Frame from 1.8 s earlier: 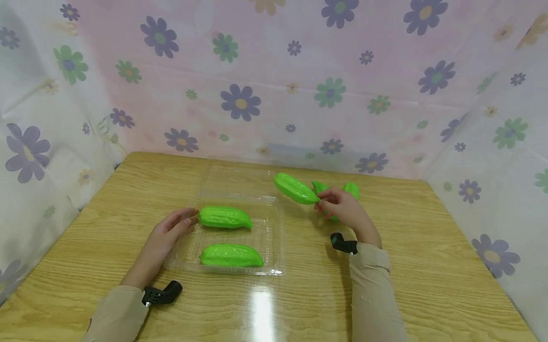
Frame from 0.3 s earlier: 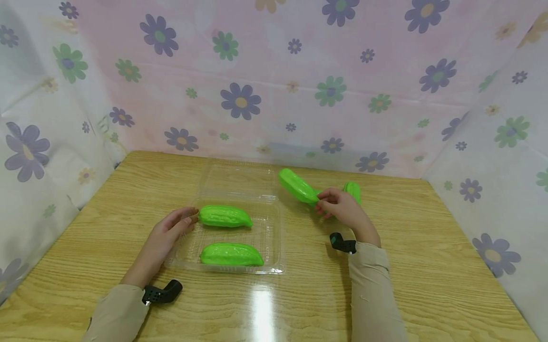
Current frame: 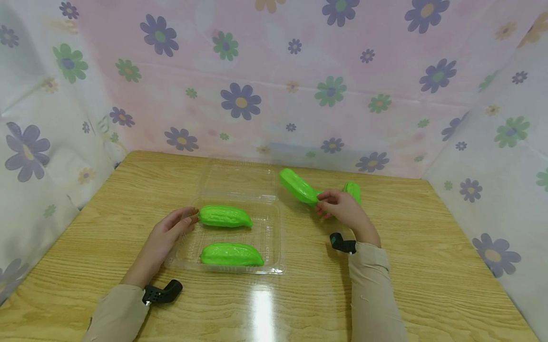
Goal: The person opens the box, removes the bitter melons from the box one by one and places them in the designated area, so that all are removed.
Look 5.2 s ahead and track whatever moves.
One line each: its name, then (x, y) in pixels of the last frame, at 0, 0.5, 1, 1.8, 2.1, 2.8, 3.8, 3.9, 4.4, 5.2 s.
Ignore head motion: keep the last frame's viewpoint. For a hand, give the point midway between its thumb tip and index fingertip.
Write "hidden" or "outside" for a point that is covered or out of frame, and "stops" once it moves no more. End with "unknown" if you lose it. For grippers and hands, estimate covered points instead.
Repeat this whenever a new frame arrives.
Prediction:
right hand: (322, 202) (322, 202) (322, 203) (320, 203) (319, 203) (319, 203) (320, 203) (320, 203) (323, 197) (304, 189)

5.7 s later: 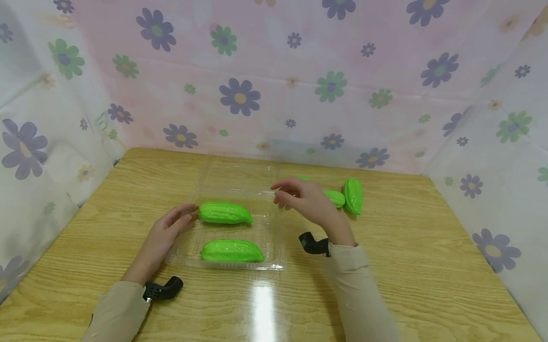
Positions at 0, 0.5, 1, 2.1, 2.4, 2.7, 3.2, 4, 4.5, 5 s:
green bitter melon: (232, 251) (232, 251) (232, 251) (221, 247) (222, 247) (223, 244) (233, 228) (277, 192) (304, 185) (313, 188)
right hand: (278, 192) (238, 215) (207, 239) (214, 250) (214, 252) (216, 248) (226, 228) (271, 190) (303, 184) (314, 187)

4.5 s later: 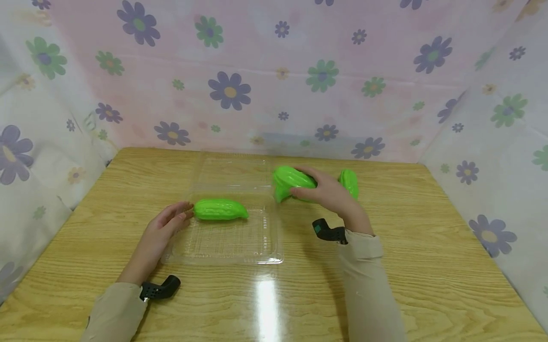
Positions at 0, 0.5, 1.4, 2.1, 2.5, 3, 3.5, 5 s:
green bitter melon: (295, 180) (306, 181) (311, 192) (312, 188) (312, 183) (310, 185) hidden hidden
right hand: (296, 178) (308, 181) (316, 188) (319, 184) (321, 178) (318, 179) unknown

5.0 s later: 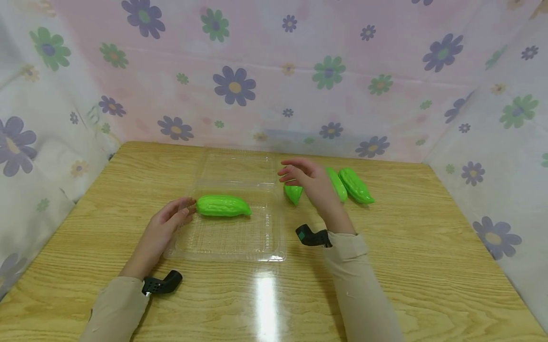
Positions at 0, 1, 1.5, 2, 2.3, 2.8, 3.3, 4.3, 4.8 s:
green bitter melon: (223, 206) (223, 206) (218, 210) (215, 221) (205, 226) (200, 224) (203, 221) (205, 214) (209, 213)
right hand: (288, 165) (240, 197) (232, 206) (226, 216) (216, 227) (201, 242) (194, 246) (195, 239) (197, 233)

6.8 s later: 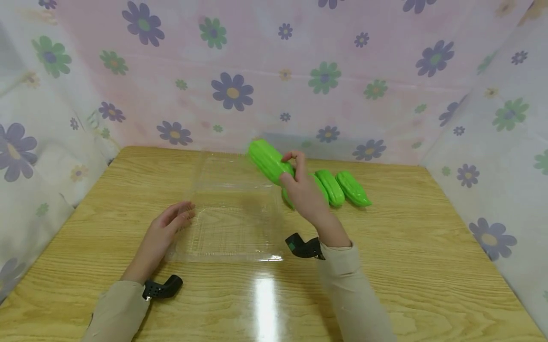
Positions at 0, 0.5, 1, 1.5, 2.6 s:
green bitter melon: (270, 161) (315, 148) (344, 151) (365, 163) (366, 188)
right hand: (288, 167) (333, 151) (362, 149) (380, 161) (383, 188)

